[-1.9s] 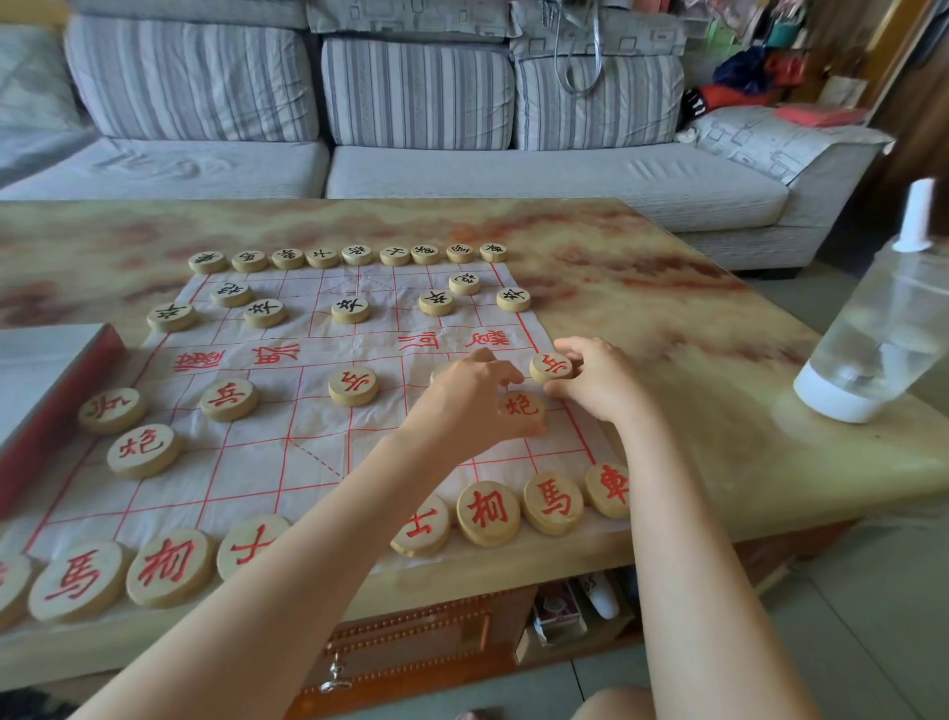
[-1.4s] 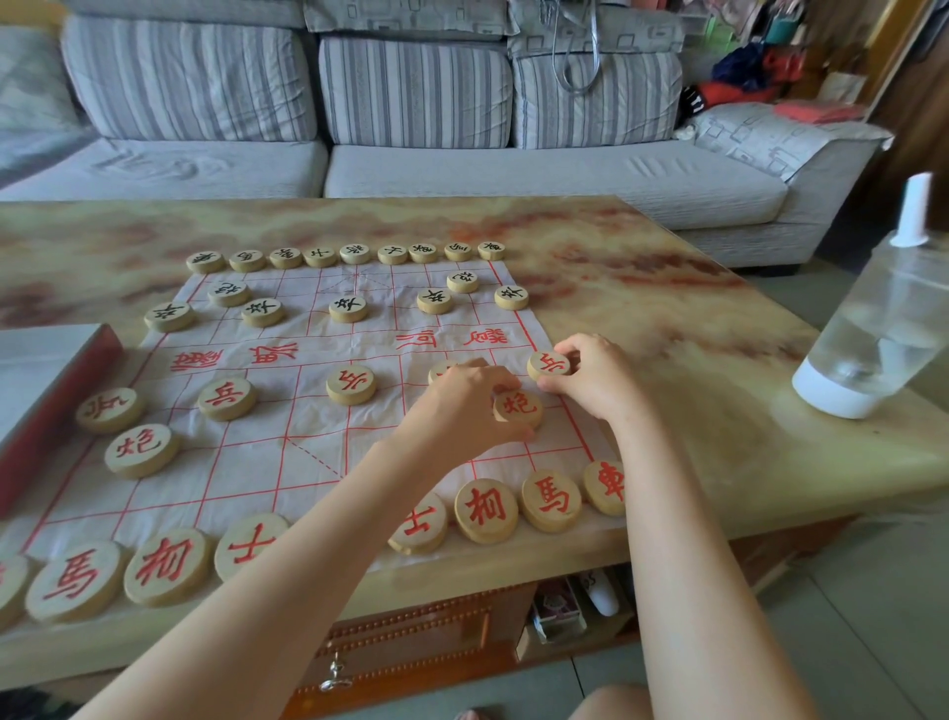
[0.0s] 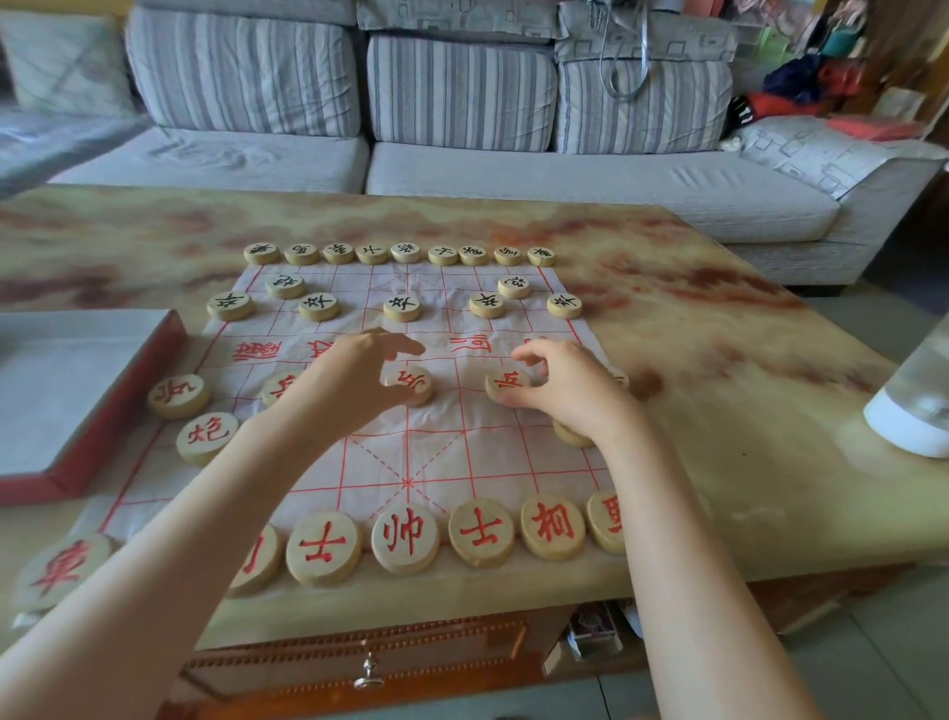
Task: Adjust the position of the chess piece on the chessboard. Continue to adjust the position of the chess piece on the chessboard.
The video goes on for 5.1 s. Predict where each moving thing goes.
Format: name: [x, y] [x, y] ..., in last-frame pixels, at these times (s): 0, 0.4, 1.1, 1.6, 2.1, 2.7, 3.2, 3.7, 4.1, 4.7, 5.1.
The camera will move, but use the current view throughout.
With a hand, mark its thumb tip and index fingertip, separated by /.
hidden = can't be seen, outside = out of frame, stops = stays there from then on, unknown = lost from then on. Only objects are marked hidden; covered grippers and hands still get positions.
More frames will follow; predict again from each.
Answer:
left hand: [420, 389]/[423, 345] [438, 394]/[397, 359] [415, 403]/[414, 357] [384, 379]/[384, 341] [212, 425]/[225, 381] [237, 451]/[222, 402] [227, 459]/[236, 396] [138, 378]/[149, 352] [97, 371]/[122, 351] [94, 373]/[116, 355] [107, 375]/[125, 354]
right hand: [489, 391]/[510, 346] [489, 398]/[508, 362] [498, 394]/[502, 351] [482, 385]/[488, 334] [301, 391]/[306, 342] [275, 408]/[280, 359] [274, 409]/[290, 369] [243, 384]/[264, 341] [135, 403]/[203, 353] [136, 423]/[175, 369] [147, 420]/[178, 372]

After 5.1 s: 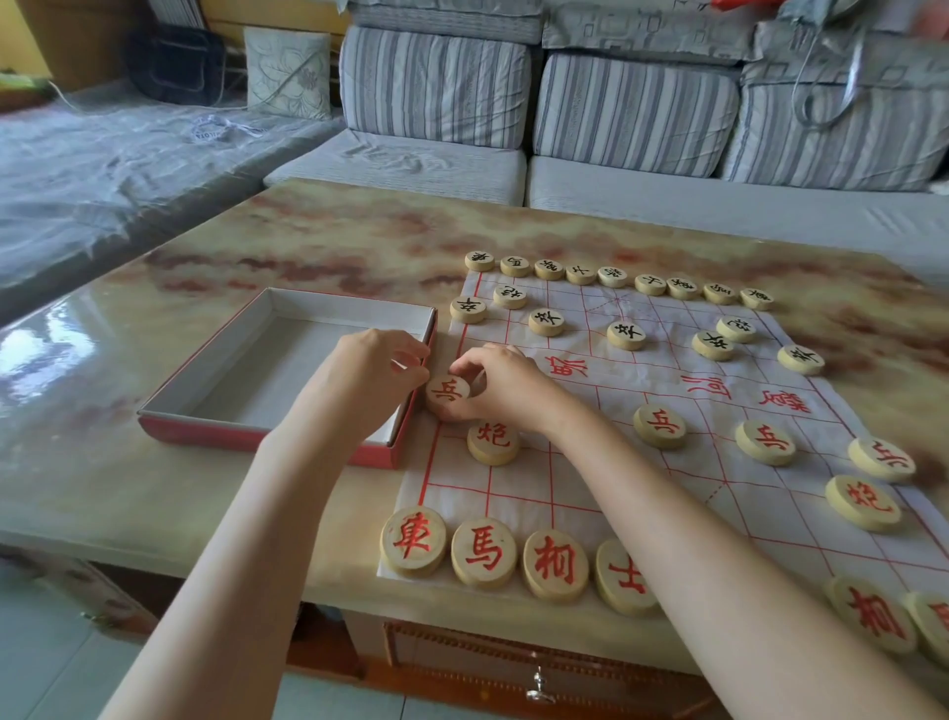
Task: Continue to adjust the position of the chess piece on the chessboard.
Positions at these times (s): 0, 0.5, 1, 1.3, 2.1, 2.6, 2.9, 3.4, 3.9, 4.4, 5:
left hand: [421, 366]/[429, 348] [449, 346]/[463, 335] [475, 310]/[469, 282] [482, 317]/[468, 281] [493, 311]/[471, 308] [493, 309]/[477, 275] [592, 327]/[596, 299] [628, 341]/[646, 316] [658, 338]/[617, 312] [649, 339]/[620, 311] [654, 336]/[627, 300]
right hand: [431, 408]/[445, 367] [522, 360]/[520, 339] [535, 315]/[562, 303] [523, 319]/[557, 306] [533, 334]/[550, 313] [564, 320]/[583, 290] [708, 339]/[709, 319] [712, 349]/[703, 319] [699, 348]/[704, 325] [703, 352]/[709, 322] [724, 348]/[728, 312]

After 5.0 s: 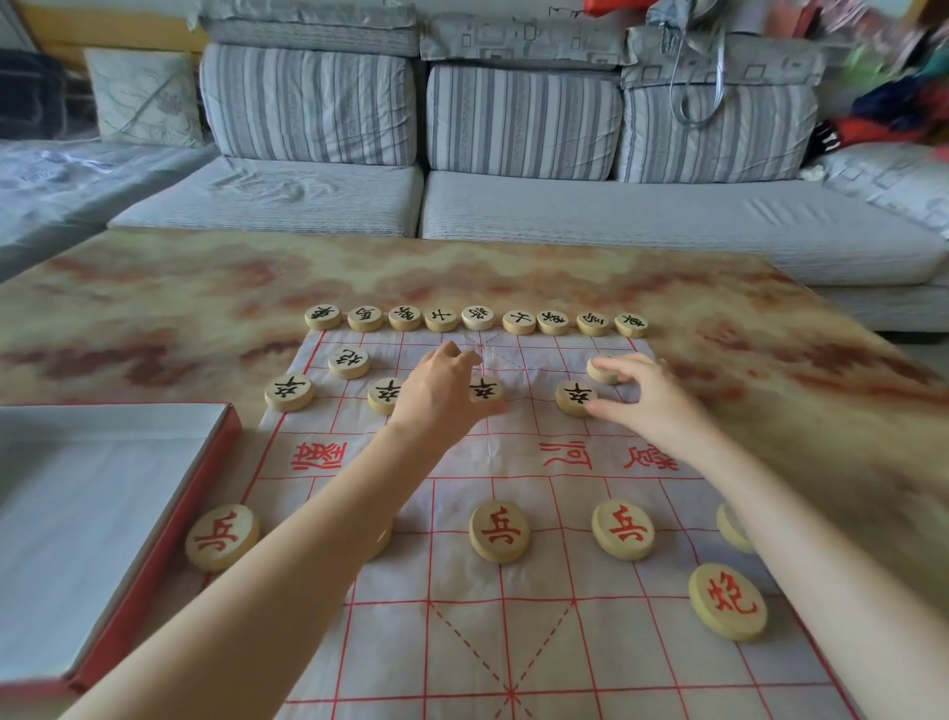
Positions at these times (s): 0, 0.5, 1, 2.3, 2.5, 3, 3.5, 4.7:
left hand: [507, 398]/[479, 355] [592, 424]/[593, 396] [583, 424]/[590, 394] [531, 382]/[548, 369] [533, 384]/[550, 368] [427, 349]/[446, 333] [294, 332]/[303, 306] [336, 326]/[322, 298]
right hand: [584, 403]/[588, 358] [663, 411]/[667, 372] [672, 416]/[659, 374] [595, 374]/[601, 352] [595, 374]/[606, 351] [520, 359]/[518, 345] [329, 369]/[361, 334] [349, 379]/[352, 337]

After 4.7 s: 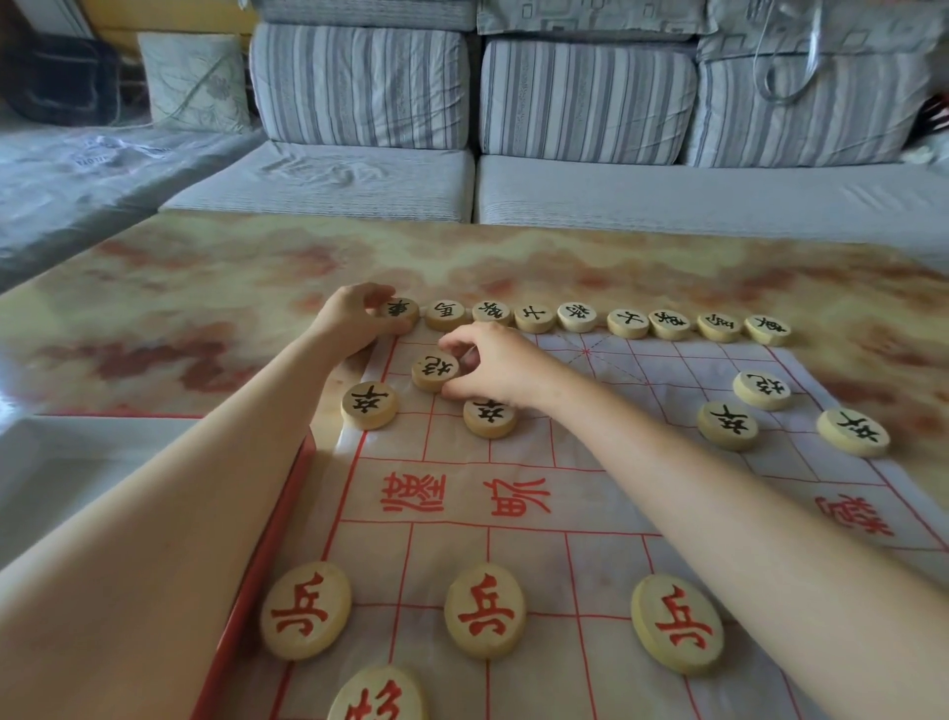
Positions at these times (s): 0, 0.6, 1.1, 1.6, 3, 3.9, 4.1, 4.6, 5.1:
left hand: [412, 324]/[394, 290] [455, 326]/[452, 283] [456, 324]/[446, 288] [510, 324]/[509, 289] [557, 317]/[530, 296] [560, 315]/[533, 296] [560, 315]/[533, 295] [560, 319]/[540, 281] [639, 320]/[627, 288]
right hand: [438, 390]/[436, 338] [485, 327]/[484, 287] [471, 319]/[483, 294] [591, 324]/[587, 294] [570, 327]/[567, 297] [566, 327]/[573, 300] [567, 326]/[577, 301] [611, 307]/[619, 272] [666, 337]/[660, 300]

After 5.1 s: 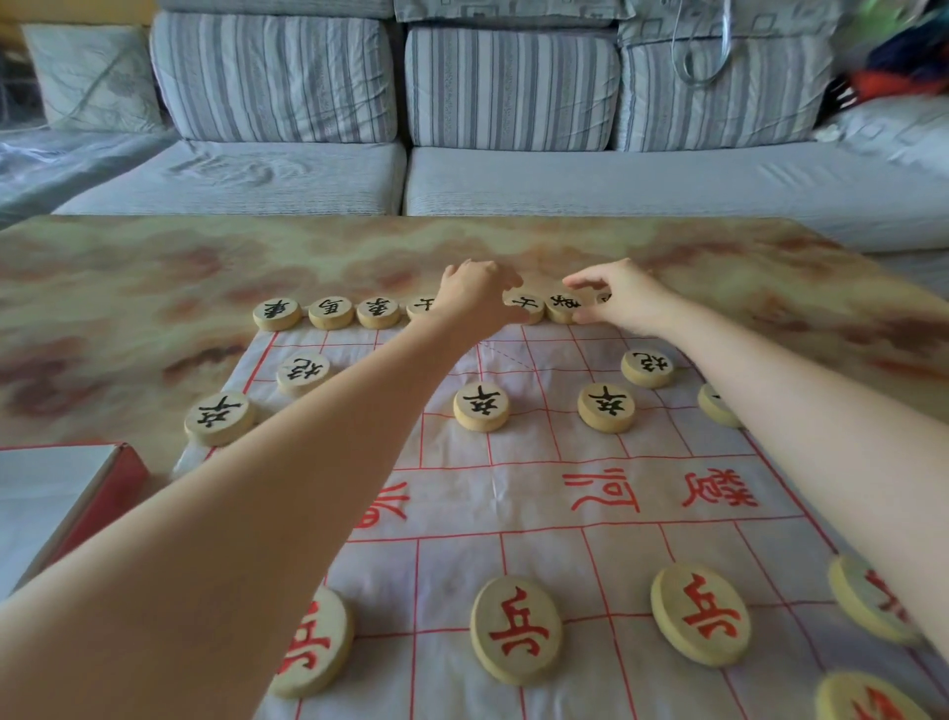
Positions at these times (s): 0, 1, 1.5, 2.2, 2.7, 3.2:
left hand: [532, 305]/[521, 272] [545, 311]/[518, 285] [548, 312]/[518, 287] [608, 308]/[607, 274] [646, 307]/[591, 297] [633, 308]/[601, 296]
right hand: [564, 320]/[558, 282] [554, 310]/[557, 284] [551, 309]/[559, 284] [656, 323]/[649, 284] [647, 318]/[653, 287] [640, 316]/[657, 291]

